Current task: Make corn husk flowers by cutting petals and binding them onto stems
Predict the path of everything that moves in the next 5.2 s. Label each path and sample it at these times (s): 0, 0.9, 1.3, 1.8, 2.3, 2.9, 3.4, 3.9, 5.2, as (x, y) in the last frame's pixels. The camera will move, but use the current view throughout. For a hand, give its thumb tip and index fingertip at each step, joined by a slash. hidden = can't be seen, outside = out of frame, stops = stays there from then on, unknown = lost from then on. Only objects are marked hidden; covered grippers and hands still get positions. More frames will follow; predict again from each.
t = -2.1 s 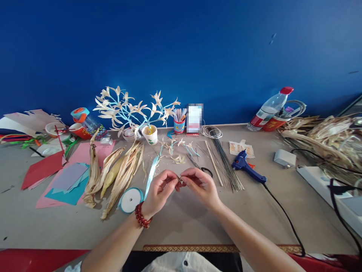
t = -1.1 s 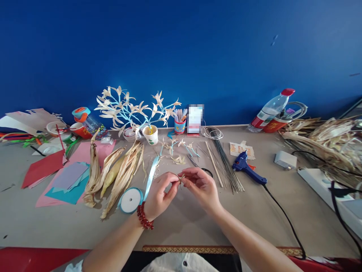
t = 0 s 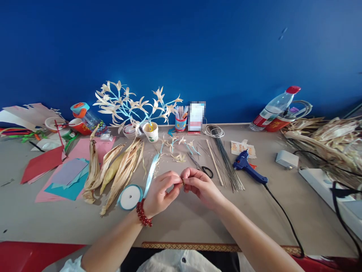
left hand: (179, 185)/(183, 186) (179, 184)/(183, 182) (178, 180)/(180, 184) (178, 179)/(179, 182) (176, 179)/(177, 180) (177, 178)/(178, 182) (176, 178)/(176, 181) (180, 180)/(179, 182) (177, 178)/(179, 179)
right hand: (184, 180)/(186, 181) (184, 182)/(187, 183) (183, 179)/(184, 181) (183, 177)/(183, 179) (182, 180)/(181, 178) (184, 178)/(182, 175) (183, 178)/(183, 176) (186, 180)/(184, 178) (183, 177)/(184, 174)

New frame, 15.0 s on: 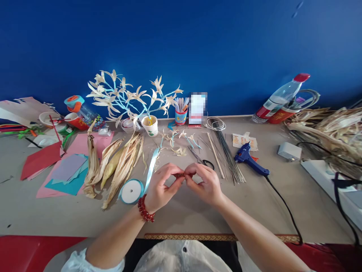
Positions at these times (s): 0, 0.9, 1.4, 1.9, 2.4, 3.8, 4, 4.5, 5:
left hand: (181, 177)/(184, 175) (178, 175)/(181, 172) (179, 175)/(178, 167) (178, 175)/(180, 166) (178, 175)/(181, 174) (182, 177)/(180, 181) stops
right hand: (187, 174)/(187, 179) (188, 174)/(188, 178) (186, 176)/(183, 174) (187, 174)/(186, 178) (187, 175)/(184, 175) (184, 181)/(185, 179) stops

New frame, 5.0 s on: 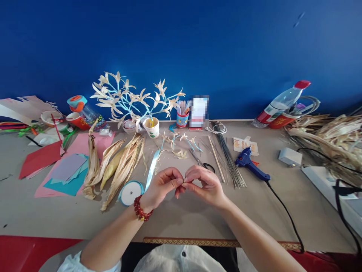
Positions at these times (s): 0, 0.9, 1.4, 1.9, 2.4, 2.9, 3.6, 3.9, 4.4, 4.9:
small corn husk piece: (184, 182) (183, 179) (185, 178) (181, 176) stops
left hand: (182, 179)/(180, 183) (181, 178)/(179, 181) (183, 178)/(180, 183) (179, 174)/(178, 180) (179, 176)/(180, 177) (179, 178)/(181, 179) (178, 176)/(180, 178) (177, 178)/(179, 174) (178, 176)/(181, 177) (177, 176)/(180, 168)
right hand: (184, 185)/(186, 185) (185, 183)/(185, 182) (189, 179)/(186, 183) (186, 178)/(184, 177) (186, 178)/(184, 178) (186, 177)/(185, 182) (185, 176)/(184, 180) (186, 175)/(185, 179) stops

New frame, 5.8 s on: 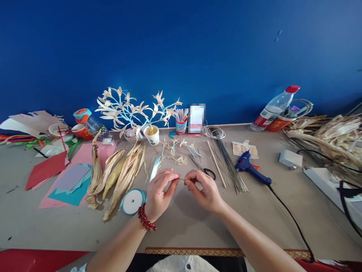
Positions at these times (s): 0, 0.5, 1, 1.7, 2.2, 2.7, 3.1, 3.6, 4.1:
left hand: (175, 180)/(180, 177) (175, 179)/(179, 177) (177, 180)/(182, 179) (178, 183)/(181, 183) (177, 182)/(184, 179) (178, 185)/(186, 181) (177, 184)/(181, 171) (177, 184)/(180, 170) (177, 186)/(181, 173)

